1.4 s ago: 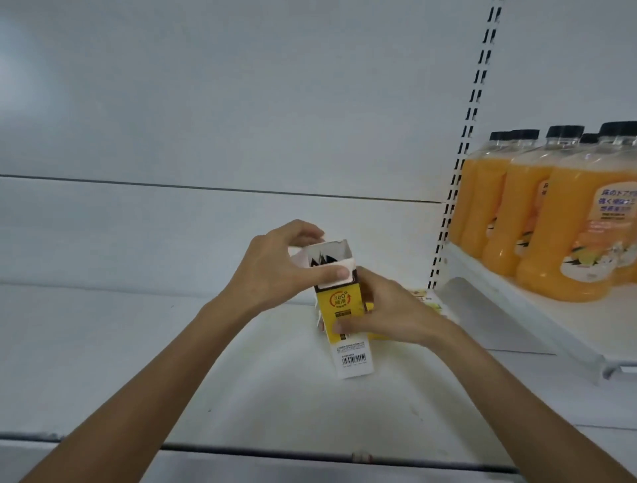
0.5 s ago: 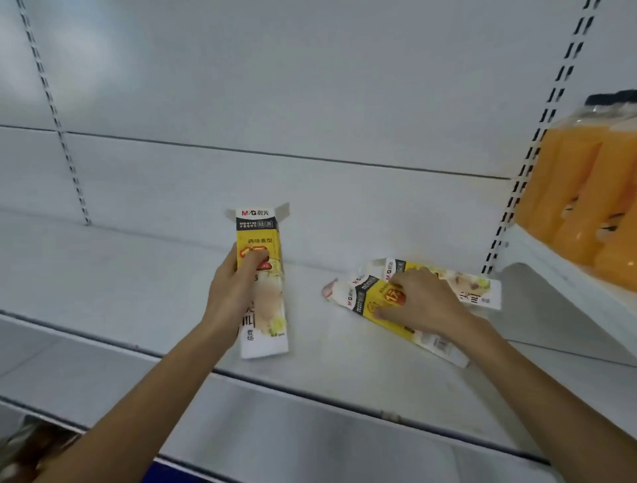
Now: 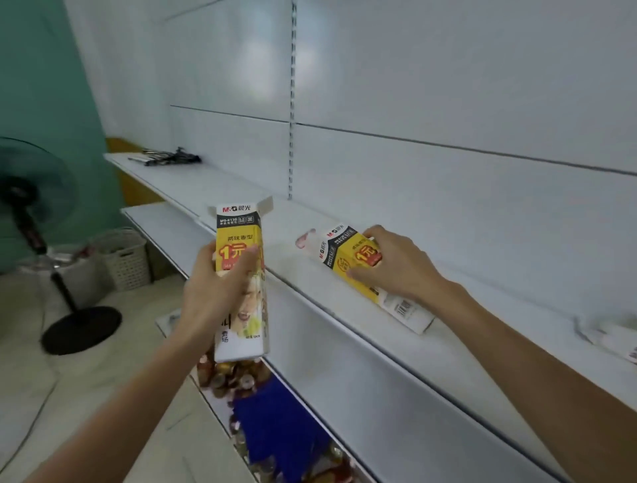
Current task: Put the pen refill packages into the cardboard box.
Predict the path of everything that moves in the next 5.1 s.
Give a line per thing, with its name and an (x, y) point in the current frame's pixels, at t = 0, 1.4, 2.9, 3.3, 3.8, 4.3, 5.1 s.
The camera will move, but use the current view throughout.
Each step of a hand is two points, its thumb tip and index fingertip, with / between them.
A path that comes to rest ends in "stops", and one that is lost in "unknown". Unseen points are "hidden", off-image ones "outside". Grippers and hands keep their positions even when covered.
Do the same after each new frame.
yellow and white cardboard refill box: (241, 282) (75, 160) (132, 127) (122, 128) (118, 127) (110, 126) (115, 127)
yellow and white cardboard refill box: (370, 274) (150, 140) (192, 156) stops
pen refill package: hidden hidden hidden hidden (154, 130) (157, 141) (107, 70)
pen refill package: hidden hidden hidden hidden (152, 149) (150, 153) (115, 86)
left hand: (252, 242)/(236, 240) (86, 149)/(72, 144) (134, 124)/(136, 118) (128, 133)/(122, 104) (127, 125)/(116, 101) (116, 119)/(116, 103) (123, 121)/(118, 108)
right hand: (346, 267)/(359, 234) (146, 139)/(157, 129) (153, 150)/(159, 148) (156, 152)/(159, 149) (158, 135)/(157, 138) (156, 145)/(162, 149) (121, 71)/(120, 80)

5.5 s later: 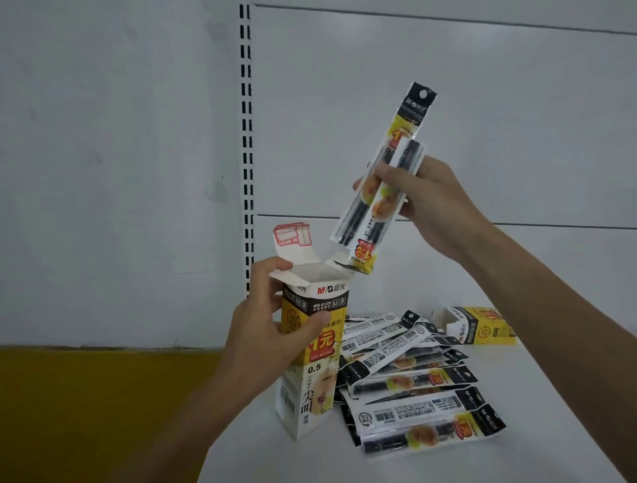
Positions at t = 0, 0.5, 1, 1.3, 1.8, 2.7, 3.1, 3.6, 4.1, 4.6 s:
pen refill package: (383, 164) (356, 178) (334, 211) (328, 273) (328, 273) hidden hidden hidden hidden hidden
pen refill package: (385, 206) (381, 208) (372, 257) (400, 266) (332, 149) (338, 257) (322, 269) (325, 276) stops
pair of pen refill packages: hidden hidden hidden hidden hidden hidden hidden hidden (369, 333) (374, 314)
left hand: (327, 313)/(297, 269) (332, 315)/(302, 268) (333, 313)/(302, 268) (328, 313)/(298, 268) (332, 312)/(302, 267) (338, 309)/(310, 264) (340, 311)/(313, 265) (340, 307)/(310, 262) (326, 307)/(294, 263) (327, 309)/(293, 263)
right hand: (376, 167)/(368, 181) (358, 173)/(347, 177) (334, 237)/(333, 252) (350, 223)/(363, 169) (337, 189)/(325, 214) (320, 228)/(315, 244) (333, 268)/(319, 265) (333, 245)/(342, 251) (382, 333)/(371, 325) (357, 323)/(381, 332)

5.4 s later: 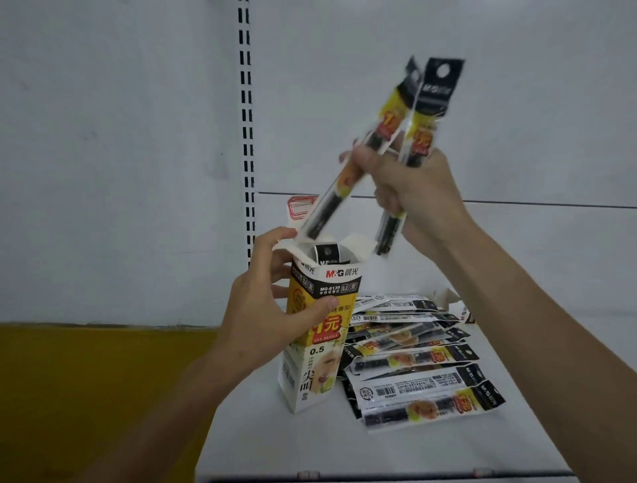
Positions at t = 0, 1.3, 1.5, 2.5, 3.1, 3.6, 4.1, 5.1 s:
yellow and white cardboard refill box: (318, 332) (315, 331) (312, 331) (314, 327) (307, 329) (307, 326) (307, 327) (314, 329)
pair of pen refill packages: (388, 154) (339, 214) (306, 229) (323, 248) (305, 247) (305, 247) (305, 247) hidden
pair of pen refill packages: hidden hidden hidden hidden (355, 307) (363, 294) (387, 217) (330, 176)
left hand: (342, 303)/(308, 238) (335, 299)/(304, 241) (332, 295)/(299, 241) (331, 288)/(295, 228) (318, 293)/(284, 253) (321, 292)/(293, 243) (328, 283)/(310, 234) (326, 289)/(324, 260)
right hand: (353, 152)/(355, 157) (329, 236)/(320, 225) (332, 208)/(329, 197) (327, 231)/(309, 237) (356, 312)/(347, 301) (361, 306)/(369, 291) (380, 210)/(377, 235) (321, 206)/(317, 195)

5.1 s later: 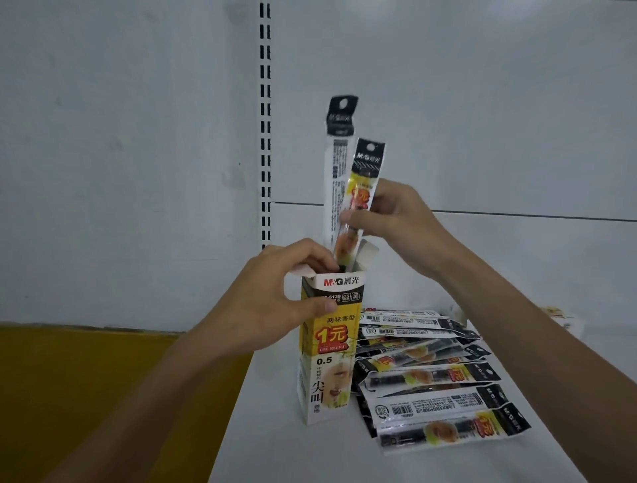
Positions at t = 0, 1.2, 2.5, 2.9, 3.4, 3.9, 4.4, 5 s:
pair of pen refill packages: (349, 189) (348, 250) (346, 249) (346, 249) (346, 249) hidden hidden hidden
pair of pen refill packages: hidden hidden (392, 310) (404, 287) (447, 145) (383, 164) (340, 217) (332, 250)
left hand: (343, 303)/(342, 273) (349, 292)/(338, 238) (349, 287)/(332, 256) (351, 288)/(336, 258) (356, 295)/(337, 227) (358, 298)/(356, 266) (351, 296)/(355, 267) (357, 292)/(323, 207)
right hand: (338, 218)/(335, 208) (348, 219)/(329, 225) (413, 302)/(404, 310) (401, 290)/(386, 261) (410, 188)/(403, 173) (367, 194)/(362, 182) (346, 229)/(335, 212) (330, 251)/(326, 253)

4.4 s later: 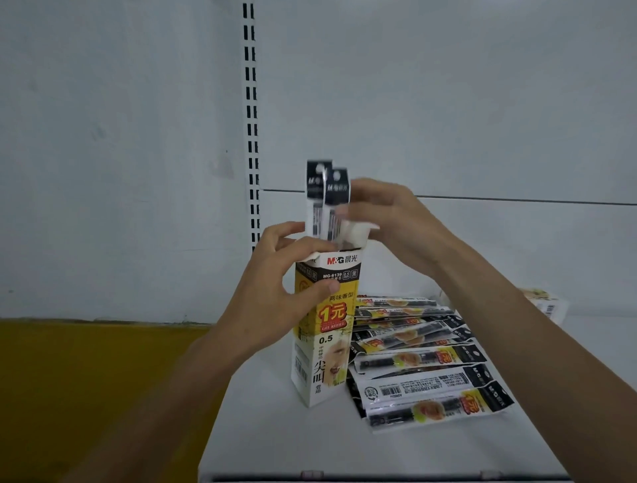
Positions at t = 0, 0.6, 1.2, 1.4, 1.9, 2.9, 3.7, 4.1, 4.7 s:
yellow and white cardboard refill box: (324, 326) (326, 322) (316, 319) (314, 318) (322, 322) (319, 326) (321, 323) (319, 322) (323, 319)
pair of pen refill packages: (327, 202) (320, 235) hidden hidden hidden hidden hidden hidden hidden
pair of pen refill packages: hidden hidden (381, 304) (374, 307) (379, 306) (362, 159) (337, 200) (333, 225) (330, 241)
left hand: (339, 281)/(342, 252) (345, 277)/(308, 191) (329, 272)/(307, 239) (322, 268)/(305, 237) (334, 277)/(321, 240) (340, 284)/(333, 248) (337, 282)/(308, 254) (335, 280)/(308, 248) (337, 276)/(313, 246)
right hand: (333, 214)/(322, 197) (318, 237)/(314, 239) (371, 280)/(359, 266) (394, 322)/(380, 304) (397, 315)/(381, 299) (358, 147)/(360, 145) (332, 203)/(335, 165) (331, 226)/(325, 227) (350, 210)/(332, 233)

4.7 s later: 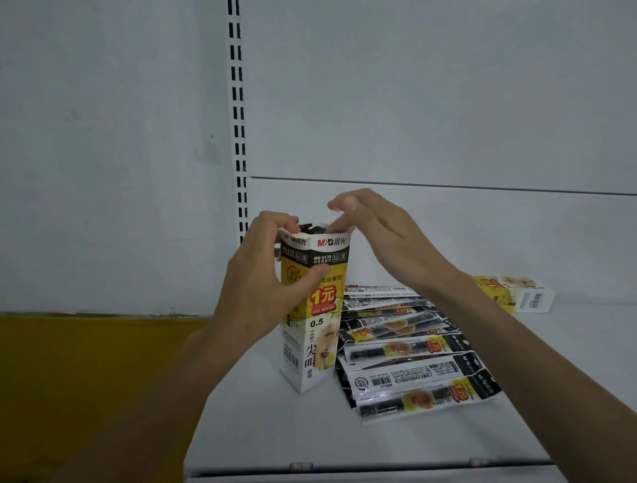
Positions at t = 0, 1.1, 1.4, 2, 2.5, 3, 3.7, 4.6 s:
pair of pen refill packages: (380, 292) (383, 255) (390, 195) (380, 121) (341, 175) (323, 216) hidden hidden
left hand: (327, 265)/(302, 234) (320, 266)/(296, 230) (323, 266)/(326, 205) (324, 268)/(322, 235) (331, 269)/(323, 223) (327, 269)/(293, 242) (320, 226)/(309, 200) (309, 224)/(332, 230)
right hand: (340, 196)/(322, 221) (386, 252)/(382, 265) (383, 193)/(371, 203) (351, 128)/(353, 138) (317, 205)/(320, 189) (323, 208)/(322, 202) (312, 206)/(325, 243) (382, 309)/(371, 297)

